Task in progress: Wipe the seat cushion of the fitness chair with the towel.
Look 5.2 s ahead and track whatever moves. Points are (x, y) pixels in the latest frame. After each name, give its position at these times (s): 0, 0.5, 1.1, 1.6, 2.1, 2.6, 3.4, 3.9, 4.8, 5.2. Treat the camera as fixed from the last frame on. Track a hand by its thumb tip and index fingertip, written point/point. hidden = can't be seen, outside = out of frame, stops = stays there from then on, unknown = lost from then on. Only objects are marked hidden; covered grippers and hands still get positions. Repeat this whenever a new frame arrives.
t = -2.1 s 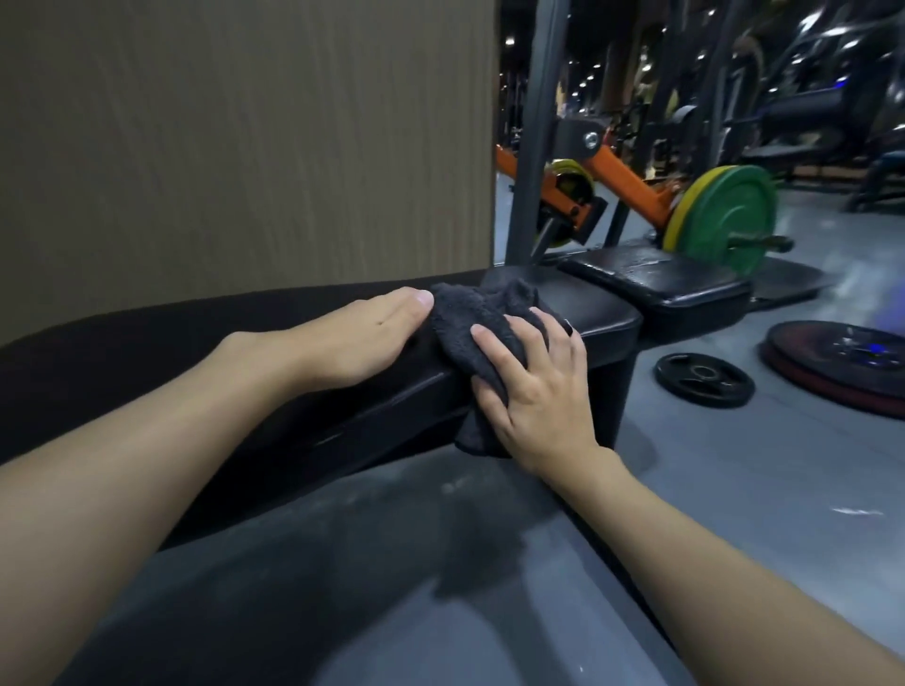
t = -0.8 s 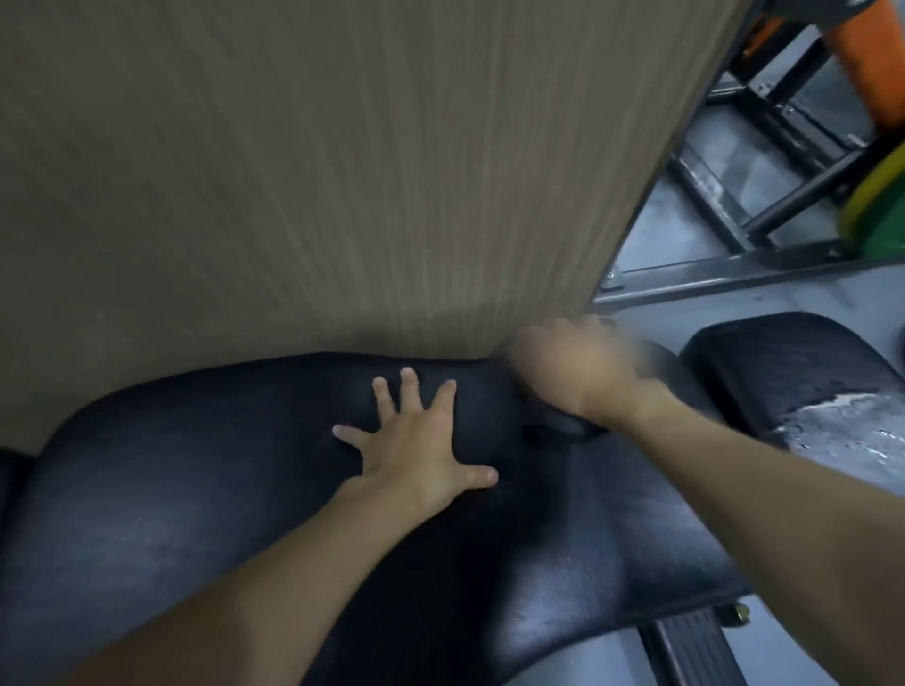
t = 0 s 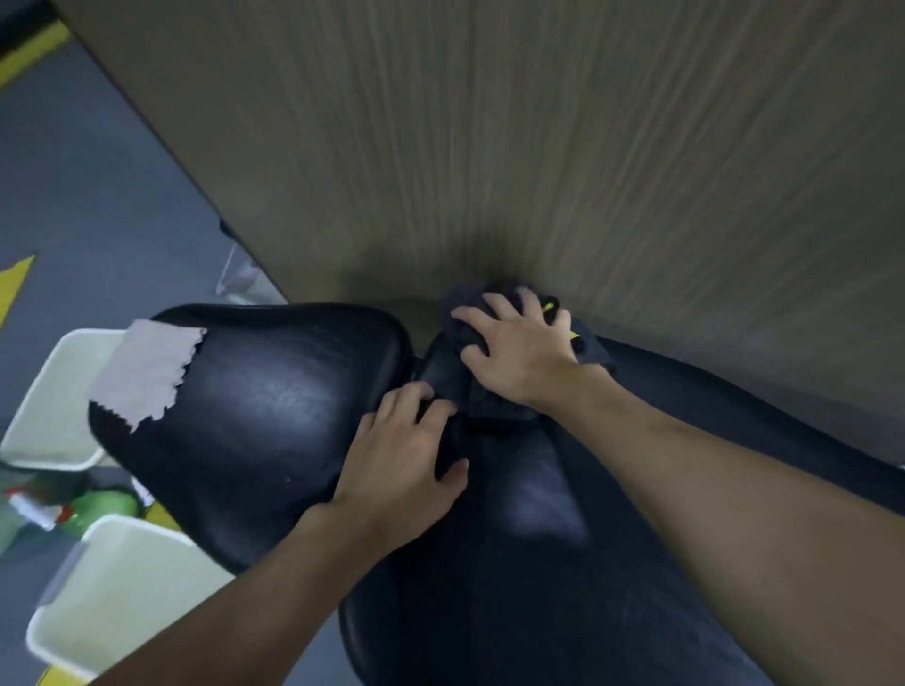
dark gray towel: (512, 351) (456, 392) (842, 631) outside outside outside outside outside outside outside
left hand: (466, 462)/(455, 407) (348, 439)/(352, 413) (727, 683)/(719, 600) outside outside outside outside outside outside outside
right hand: (467, 339)/(455, 304) (420, 424)/(400, 393) outside/(765, 593) outside outside outside outside outside outside outside

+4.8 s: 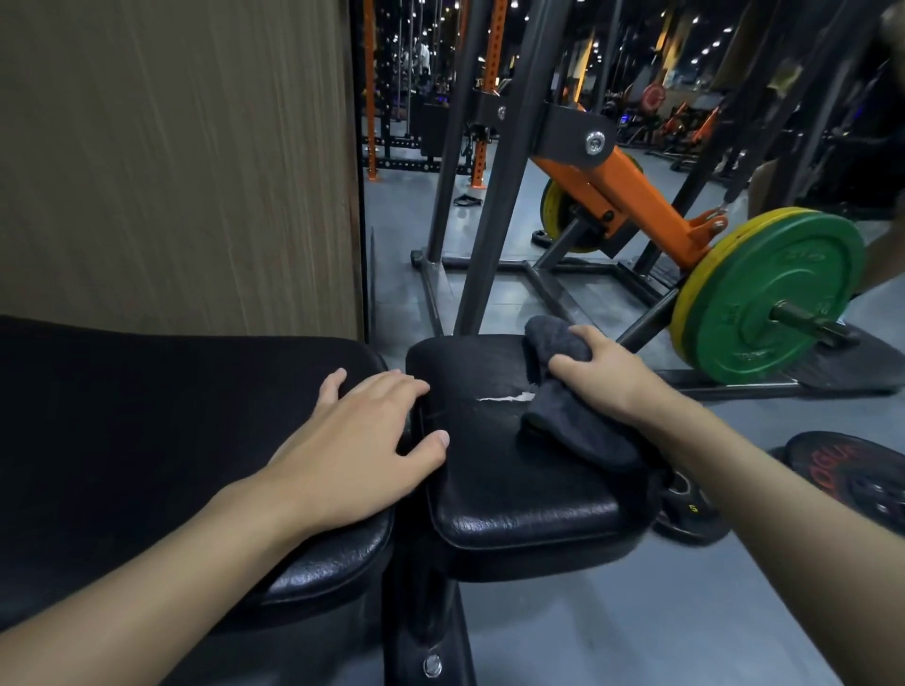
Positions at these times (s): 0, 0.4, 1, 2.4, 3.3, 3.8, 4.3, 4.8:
dark gray towel: (577, 396) (507, 361) (537, 369) (609, 498) (514, 368) (449, 359) (476, 399) (479, 479)
left hand: (446, 427)/(431, 374) (447, 425)/(431, 372) (410, 421)/(417, 409) (382, 408)/(428, 373) (399, 411)/(413, 362) (323, 413)/(346, 353) (343, 373)/(376, 377) (348, 398)/(391, 432)
right hand: (550, 361)/(563, 328) (453, 328)/(454, 322) (523, 349)/(516, 317) (604, 517)/(631, 458) (452, 315)/(459, 325) (394, 380)/(398, 373) (417, 464)/(412, 440) (454, 448)/(418, 432)

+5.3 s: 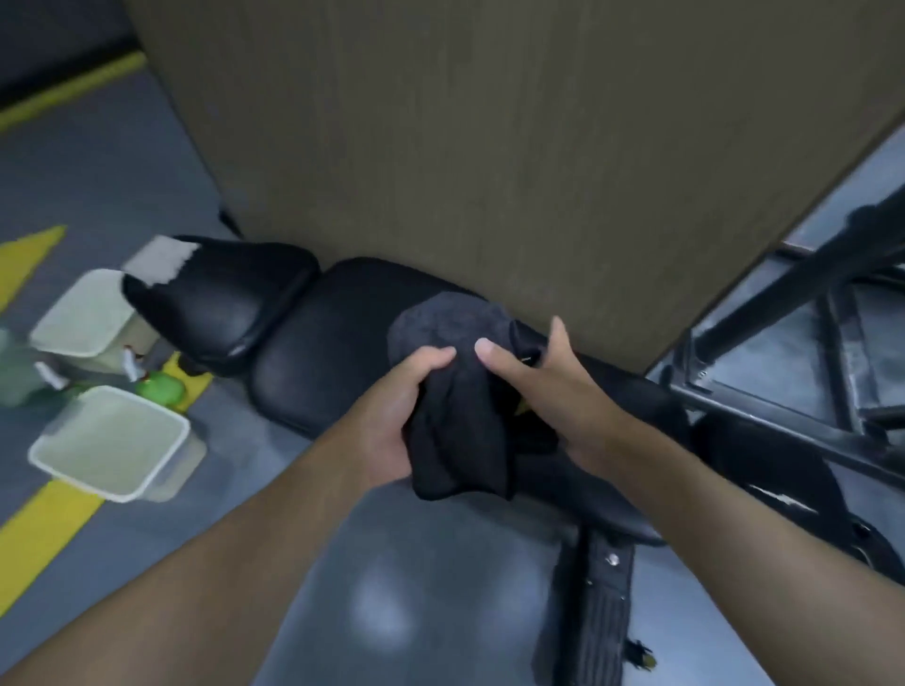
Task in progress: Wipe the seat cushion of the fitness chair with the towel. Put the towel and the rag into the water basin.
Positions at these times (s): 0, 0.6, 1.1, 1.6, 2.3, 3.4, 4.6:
dark gray towel: (460, 389) (173, 274) (221, 279) (218, 289) (88, 379) (198, 431) (153, 437)
small pale rag with zigzag edges: (160, 260) (160, 260) (165, 250) (180, 269) (26, 377) (147, 421) (131, 496)
left hand: (461, 353)/(489, 374) (113, 213)/(137, 232) (151, 237)/(140, 243) (164, 283)/(153, 281) outside/(9, 370) (121, 424)/(127, 414) (101, 497)/(102, 487)
right hand: (469, 338)/(521, 315) (158, 248)/(188, 229) (219, 258)/(237, 245) (208, 270)/(227, 262) (71, 366)/(84, 348) (191, 409)/(202, 408) (119, 484)/(120, 482)

